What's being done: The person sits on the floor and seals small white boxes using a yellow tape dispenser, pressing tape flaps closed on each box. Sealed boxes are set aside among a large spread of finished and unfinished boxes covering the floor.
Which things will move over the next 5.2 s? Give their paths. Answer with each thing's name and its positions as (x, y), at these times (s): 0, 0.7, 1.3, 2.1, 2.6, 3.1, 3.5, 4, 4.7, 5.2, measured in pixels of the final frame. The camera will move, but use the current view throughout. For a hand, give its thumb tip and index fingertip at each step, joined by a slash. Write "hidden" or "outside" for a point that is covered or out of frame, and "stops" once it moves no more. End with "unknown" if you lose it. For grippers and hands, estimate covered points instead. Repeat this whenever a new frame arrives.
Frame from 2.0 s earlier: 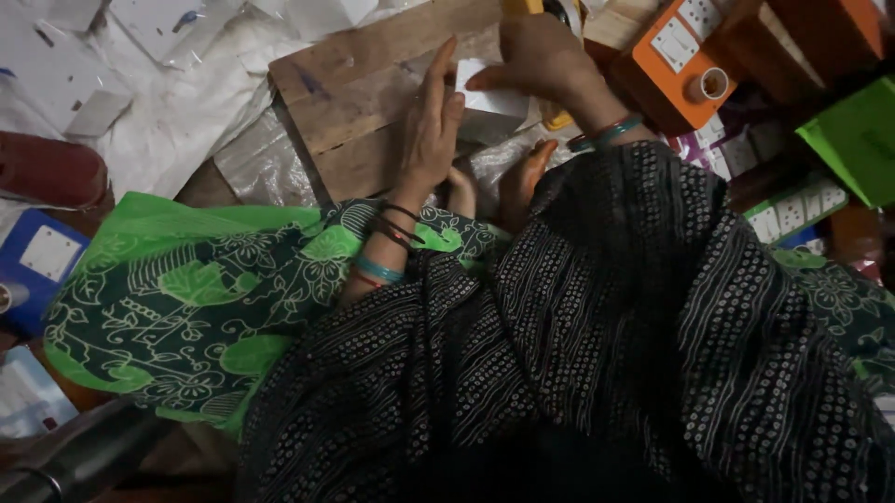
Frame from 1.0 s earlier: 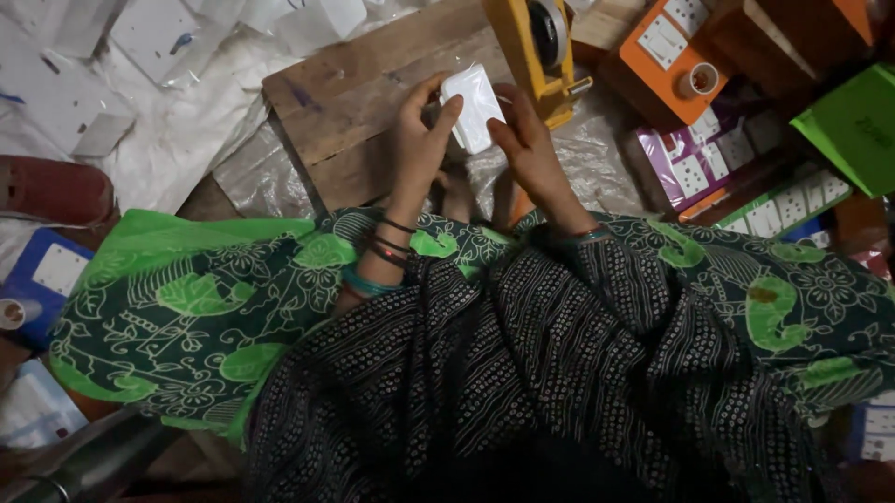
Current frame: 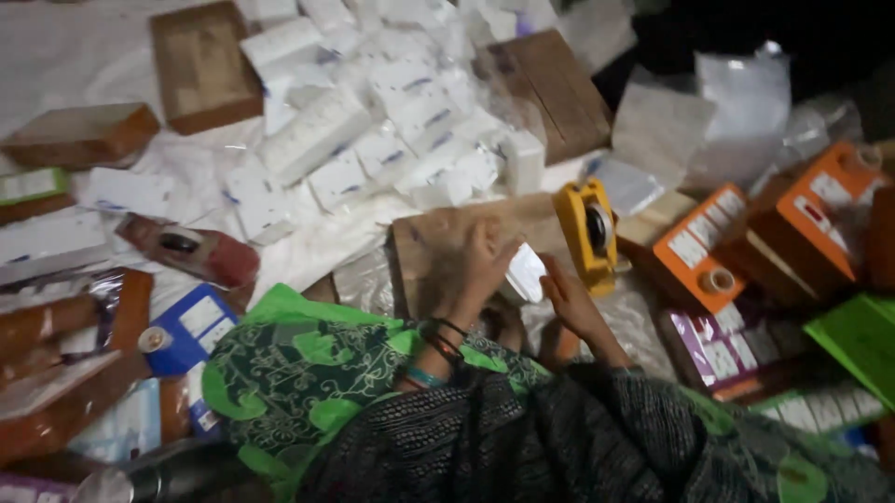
white plastic-wrapped switch box: (524, 272) (501, 263) (498, 268) (516, 271) (535, 271) (530, 271) (532, 275) (536, 278) (541, 284) (533, 275)
left hand: (521, 240)/(498, 223) (493, 252)/(492, 249) (490, 264)/(489, 252) (507, 290)/(502, 256) (528, 292)/(519, 256) (523, 293)/(514, 257) (517, 289)/(516, 260) (515, 278)/(513, 255) (522, 281)/(525, 248) (513, 275)/(507, 242)
right hand: (541, 280)/(538, 257) (489, 286)/(502, 235) (493, 280)/(498, 247) (543, 234)/(558, 206) unknown

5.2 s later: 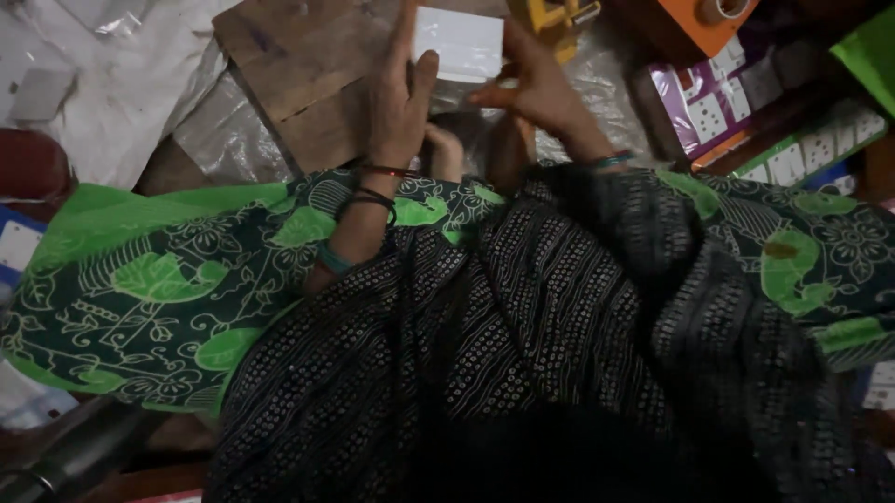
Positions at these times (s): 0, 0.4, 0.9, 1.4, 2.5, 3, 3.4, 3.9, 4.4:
white plastic-wrapped switch box: (459, 50) (474, 45) (435, 31) (466, 39) (467, 48) (462, 54) (466, 53) (469, 58) (447, 65)
left hand: (429, 57)/(407, 2) (470, 98)/(446, 17) (444, 66)/outside (410, 45)/(421, 52) (427, 61)/(447, 41) (416, 44)/(436, 34) (403, 48)/(433, 44) (443, 61)/(444, 43) (411, 48)/(442, 44)
right hand: (471, 101)/(486, 9) (488, 51)/(484, 66) (494, 79)/(496, 78) (497, 51)/(484, 30) (505, 47)/(495, 9) (499, 42)/(498, 12) (510, 32)/(496, 22) (520, 29)/(502, 31) (496, 50)/(492, 33)

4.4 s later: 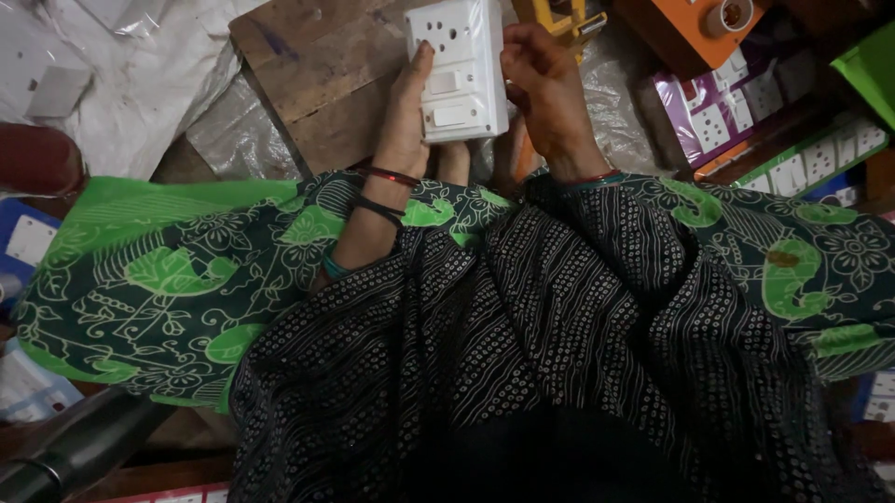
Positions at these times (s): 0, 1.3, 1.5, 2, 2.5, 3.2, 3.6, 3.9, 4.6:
white plastic-wrapped switch box: (456, 70) (24, 4) hidden hidden hidden hidden hidden hidden outside
left hand: (421, 53)/(452, 50) (40, 17)/outside outside (36, 169)/(6, 177) unknown
right hand: (505, 56)/(502, 39) (425, 502)/(440, 462) (411, 423)/(418, 413) (452, 170)/(448, 169) (491, 138)/(487, 136) (529, 84)/(527, 84) (531, 84)/(528, 87) (524, 92)/(522, 95) (522, 95)/(518, 95)

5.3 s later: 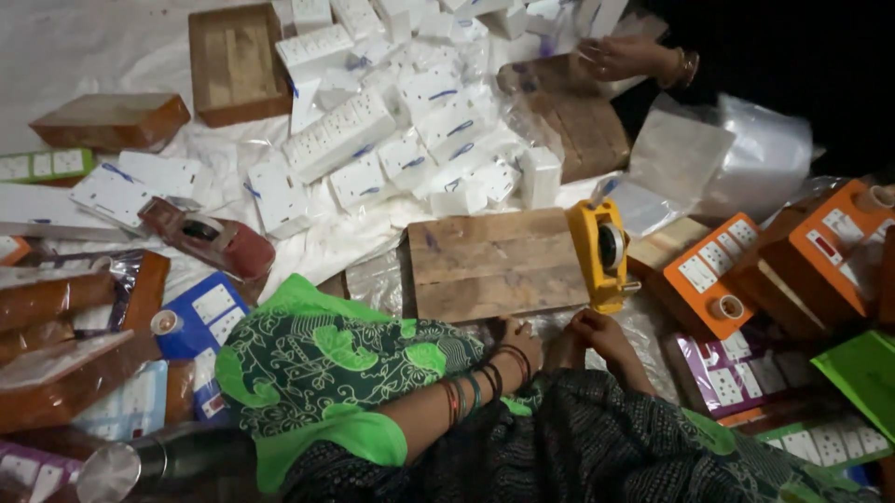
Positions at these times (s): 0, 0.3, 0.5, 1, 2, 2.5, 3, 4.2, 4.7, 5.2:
left hand: (527, 367)/(533, 356) (530, 363)/(532, 340) (524, 362)/(529, 345) (520, 370)/(523, 355) (519, 382)/(527, 373) (612, 446)/(639, 419) outside (547, 378)/(543, 372) (568, 351)/(571, 318) (571, 362)/(569, 327)
right hand: (568, 317)/(565, 319) (565, 320)/(564, 322) (563, 324)/(562, 326) (616, 295)/(597, 296) (583, 307)/(578, 308) (587, 311)/(582, 311) (591, 317)/(586, 317) (577, 310)/(572, 307) (565, 302)/(563, 300) (567, 303)/(564, 300)

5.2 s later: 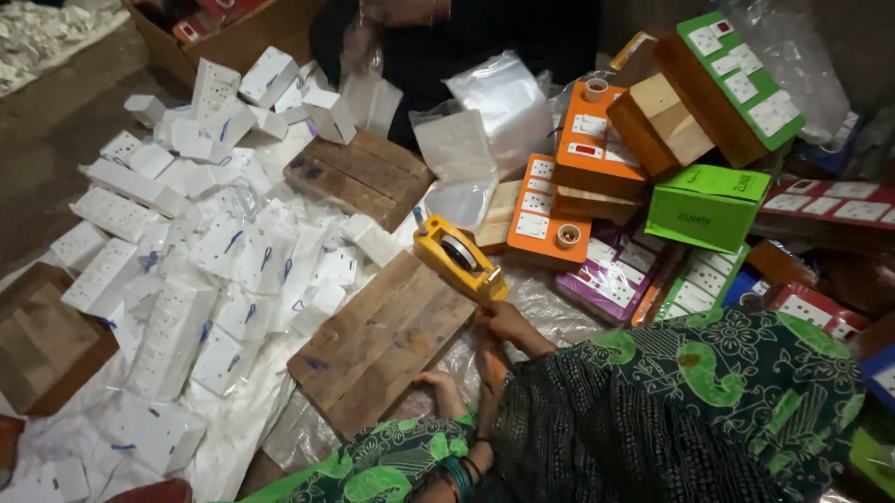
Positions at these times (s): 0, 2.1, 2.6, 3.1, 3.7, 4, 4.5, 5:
white switch box in clear sleeve: (371, 239) hidden (432, 322) (469, 326) (447, 342) (434, 346) (415, 354) (433, 343)
right hand: (465, 313)/(464, 311) (496, 315)/(493, 318) (464, 340)/(458, 315) (477, 315)/(471, 309) (461, 328)/(463, 326) (461, 330)/(464, 328) (455, 346)/(454, 342) (452, 339)/(446, 315)

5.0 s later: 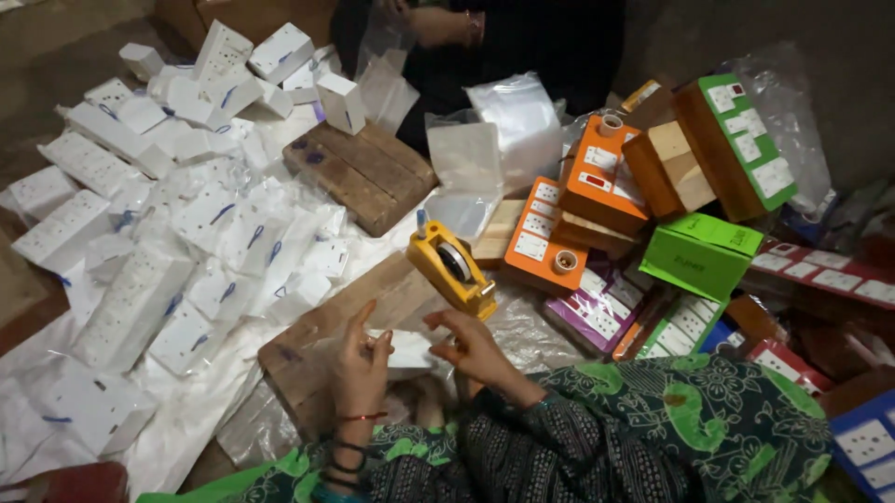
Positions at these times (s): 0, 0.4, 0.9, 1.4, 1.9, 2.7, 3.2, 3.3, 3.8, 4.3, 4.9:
white switch box in clear sleeve: (410, 352) (412, 363) (417, 353) (413, 335) (412, 334) (423, 333) (420, 337) (422, 338) (422, 336) (423, 336) (434, 337)
left hand: (389, 338)/(371, 303) (390, 344)/(384, 314) (387, 338)/(380, 314) (346, 324)/(328, 306) (401, 333)/(396, 320) (392, 348)/(391, 331) (385, 336)/(385, 332) (386, 335)/(384, 332) (388, 336)/(385, 336) (392, 335)/(389, 334) (406, 341)/(402, 334)
right hand: (435, 351)/(431, 326) (435, 360)/(433, 346) (449, 328)/(450, 323) (443, 319)/(443, 311) (435, 326)/(427, 307) (456, 309)/(455, 303) (469, 312)/(463, 303) (476, 299)/(470, 293) (468, 303)/(466, 299) (477, 285)/(472, 278) (458, 317)/(461, 310)

